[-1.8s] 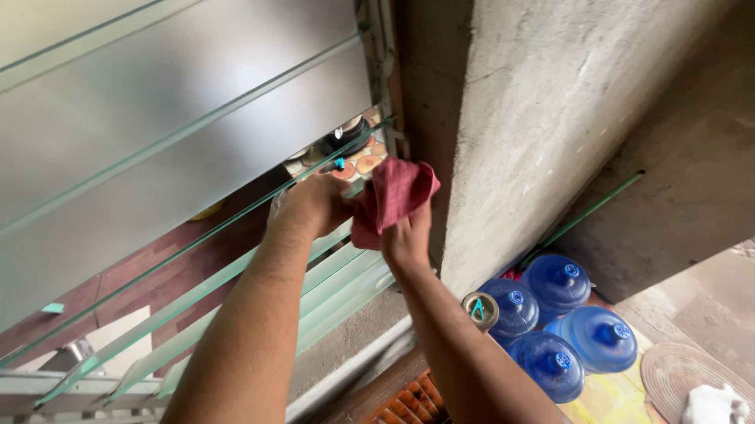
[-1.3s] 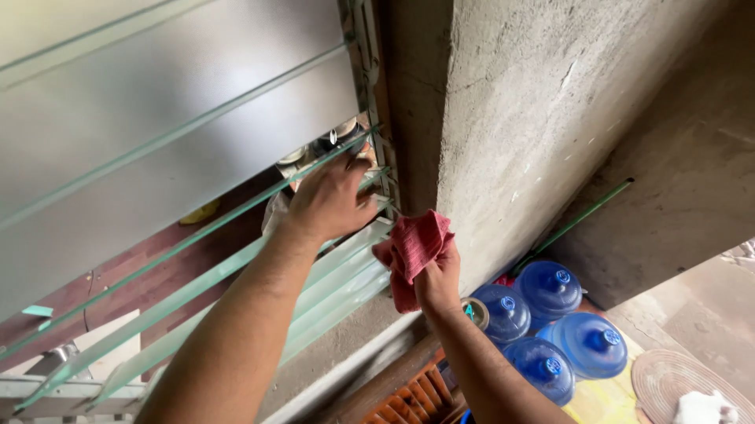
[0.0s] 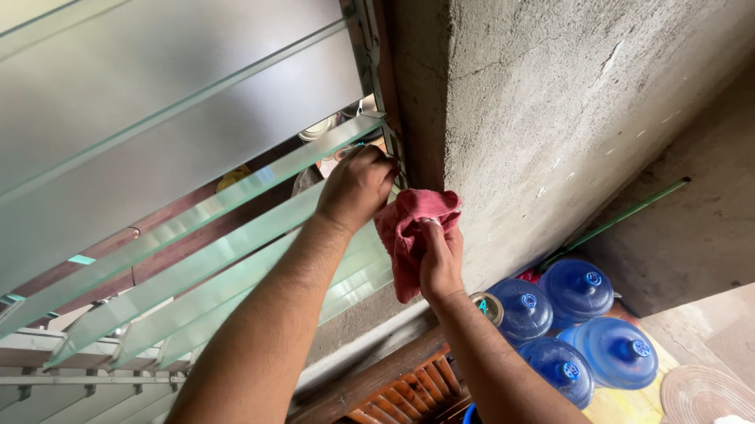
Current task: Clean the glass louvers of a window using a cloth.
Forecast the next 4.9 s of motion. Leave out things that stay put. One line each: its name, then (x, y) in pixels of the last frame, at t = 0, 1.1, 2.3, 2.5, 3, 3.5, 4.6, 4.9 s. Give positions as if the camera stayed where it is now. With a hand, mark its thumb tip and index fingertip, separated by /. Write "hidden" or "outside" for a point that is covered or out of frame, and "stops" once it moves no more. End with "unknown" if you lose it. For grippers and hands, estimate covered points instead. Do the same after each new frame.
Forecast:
red cloth: (413, 233) (387, 205) (479, 285) (445, 332) (416, 305) (398, 282) (400, 270) (386, 273)
left hand: (388, 176)/(392, 174) (385, 197)/(391, 181) (413, 304)/(408, 301) (420, 302)/(431, 284) (383, 237)/(389, 250) (397, 232)/(406, 233) (375, 209)/(376, 207) (370, 199)/(374, 201)
right hand: (428, 218)/(415, 210) (390, 202)/(385, 203) (496, 270)/(473, 283) (458, 269)/(452, 293) (457, 282)/(471, 307) (405, 262)/(406, 245) (397, 174)/(403, 173) (394, 174)/(399, 176)

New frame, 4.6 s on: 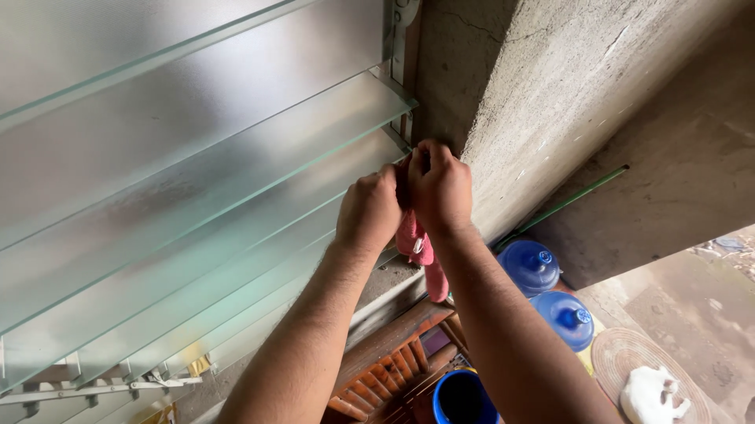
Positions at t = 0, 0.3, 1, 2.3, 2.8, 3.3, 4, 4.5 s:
red cloth: (418, 241) (405, 244) (386, 250) (371, 304) (401, 258) (439, 312) (460, 279) (443, 206)
left hand: (392, 183)/(393, 182) (393, 172)/(393, 175) (383, 198)/(394, 198) (374, 238)/(378, 250) (361, 242)/(360, 237) (415, 296)/(429, 255) (401, 271)/(390, 277) (402, 155)/(409, 136)
right hand: (416, 149)/(420, 149) (412, 150)/(415, 152) (411, 181)/(416, 177) (415, 156)/(413, 169) (446, 267)/(457, 268) (434, 286)/(431, 280) (498, 262)/(492, 260) (482, 194)/(455, 154)

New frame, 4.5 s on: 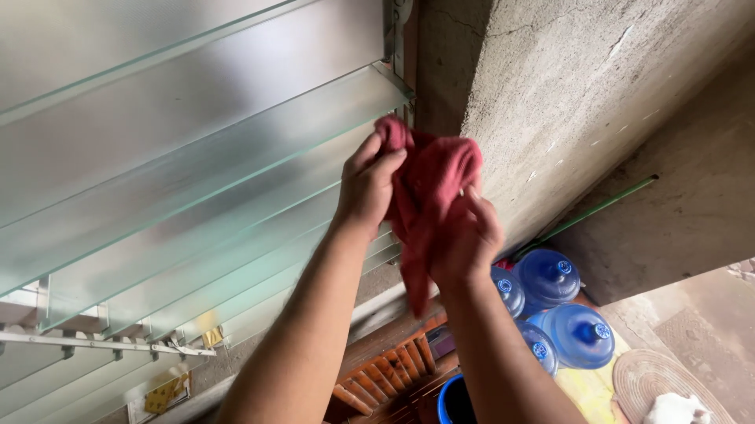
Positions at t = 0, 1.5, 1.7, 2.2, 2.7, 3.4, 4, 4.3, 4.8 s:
red cloth: (429, 200) (413, 228) (422, 206) (422, 212) (437, 180) (419, 134) (410, 115) (416, 116) (413, 132)
left hand: (393, 148)/(401, 129) (415, 144)/(402, 116) (411, 132)/(401, 122) (409, 131)/(402, 111) (410, 160)/(399, 116) (416, 155)/(401, 113) (414, 175)/(403, 131) (404, 158)/(404, 122) (392, 150)/(397, 128)
right hand: (464, 189)/(445, 150) (435, 191)/(417, 189) (432, 191)/(417, 177) (441, 175)/(430, 164) (456, 171)/(463, 143) (415, 145)/(416, 123) (405, 136)/(408, 106) (414, 133)/(416, 103) (416, 135)/(416, 138)

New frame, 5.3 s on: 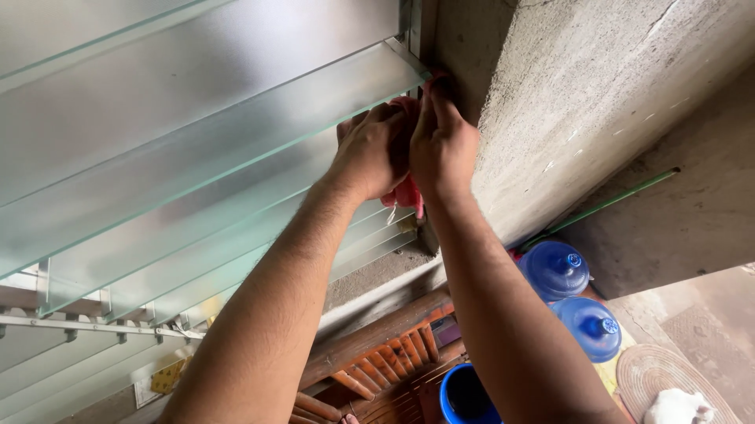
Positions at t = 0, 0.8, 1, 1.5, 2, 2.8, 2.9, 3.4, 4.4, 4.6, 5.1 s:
red cloth: (409, 159) (434, 177) (434, 152) (437, 123) (405, 162) (418, 137) (425, 124) (427, 114) (433, 98) (430, 104) (435, 91)
left hand: (413, 145)/(414, 111) (427, 117)/(408, 115) (417, 122)/(405, 91) (417, 107)/(413, 102) (421, 115)/(414, 108) (401, 109)/(405, 108) (412, 115)/(411, 97) (429, 136)/(415, 97) (429, 121)/(420, 102) (422, 125)/(415, 83) (433, 134)/(427, 95)
right hand: (427, 95)/(432, 85) (467, 171)/(459, 168) (455, 135)/(449, 138) (420, 128)/(443, 98) (421, 129)/(430, 108) (408, 129)/(428, 100) (411, 127)/(434, 98) (420, 117)/(429, 89) (441, 104)/(430, 91) (430, 113)/(422, 96) (450, 105)/(429, 78)

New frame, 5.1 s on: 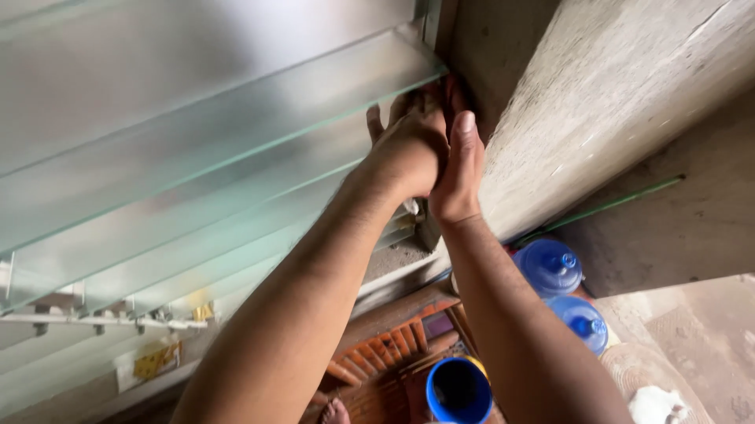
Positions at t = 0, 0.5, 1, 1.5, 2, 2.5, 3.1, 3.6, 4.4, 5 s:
red cloth: (451, 100) (447, 106) (445, 113) (443, 108) (445, 109) (433, 107) (430, 104) (470, 167) (436, 242) (331, 198)
frosted glass louver slat: (212, 214) (212, 214) (212, 214) (212, 214) (212, 214) (212, 214) (212, 214) (212, 214) (181, 239) (112, 268)
frosted glass louver slat: (191, 141) (191, 141) (191, 141) (191, 141) (191, 141) (191, 141) (191, 141) (191, 141) (162, 166) (106, 184)
left hand: (445, 146)/(440, 103) (437, 184)/(445, 123) (447, 147)/(432, 86) (449, 124)/(423, 70) (445, 157)/(427, 83) (444, 142)/(429, 93) (432, 155)/(423, 103) (465, 220)/(473, 210) (325, 198)/(289, 121) (268, 212)/(220, 153)
right hand: (469, 118)/(444, 87) (465, 118)/(441, 86) (459, 132)/(437, 97) (466, 116)/(439, 82) (452, 139)/(434, 98) (460, 130)/(426, 103) (457, 123)/(429, 89) (469, 210)/(487, 171) (445, 241)/(451, 186) (276, 175)/(295, 135)

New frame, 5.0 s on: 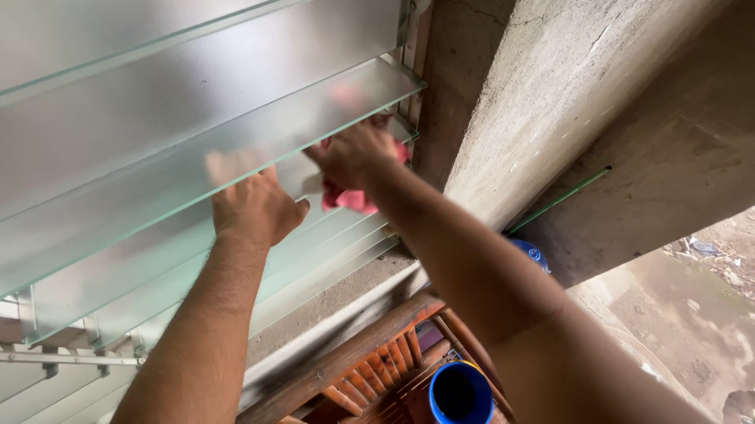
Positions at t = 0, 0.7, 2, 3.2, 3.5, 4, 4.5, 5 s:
red cloth: (354, 188) (479, 263) (428, 189) (432, 222) (431, 227) (430, 196) (409, 182) (399, 189)
frosted glass louver slat: (224, 236) (236, 226) (241, 211) (240, 202) stops
frosted glass louver slat: (203, 174) (211, 165) (213, 156) (220, 156) stops
left hand: (305, 203)/(261, 156) (312, 197)/(271, 159) (313, 188)/(280, 157) (413, 189)/(425, 154) (423, 186)/(418, 170) (434, 161)/(423, 161) (420, 98)/(413, 89) (413, 105)/(402, 105)
right hand: (308, 171)/(318, 138) (461, 213)/(481, 207) (438, 173)/(437, 157) (424, 191)/(417, 186) (444, 189)/(452, 179) (444, 169)/(454, 164) (428, 133)/(422, 131) (416, 128)/(406, 132)

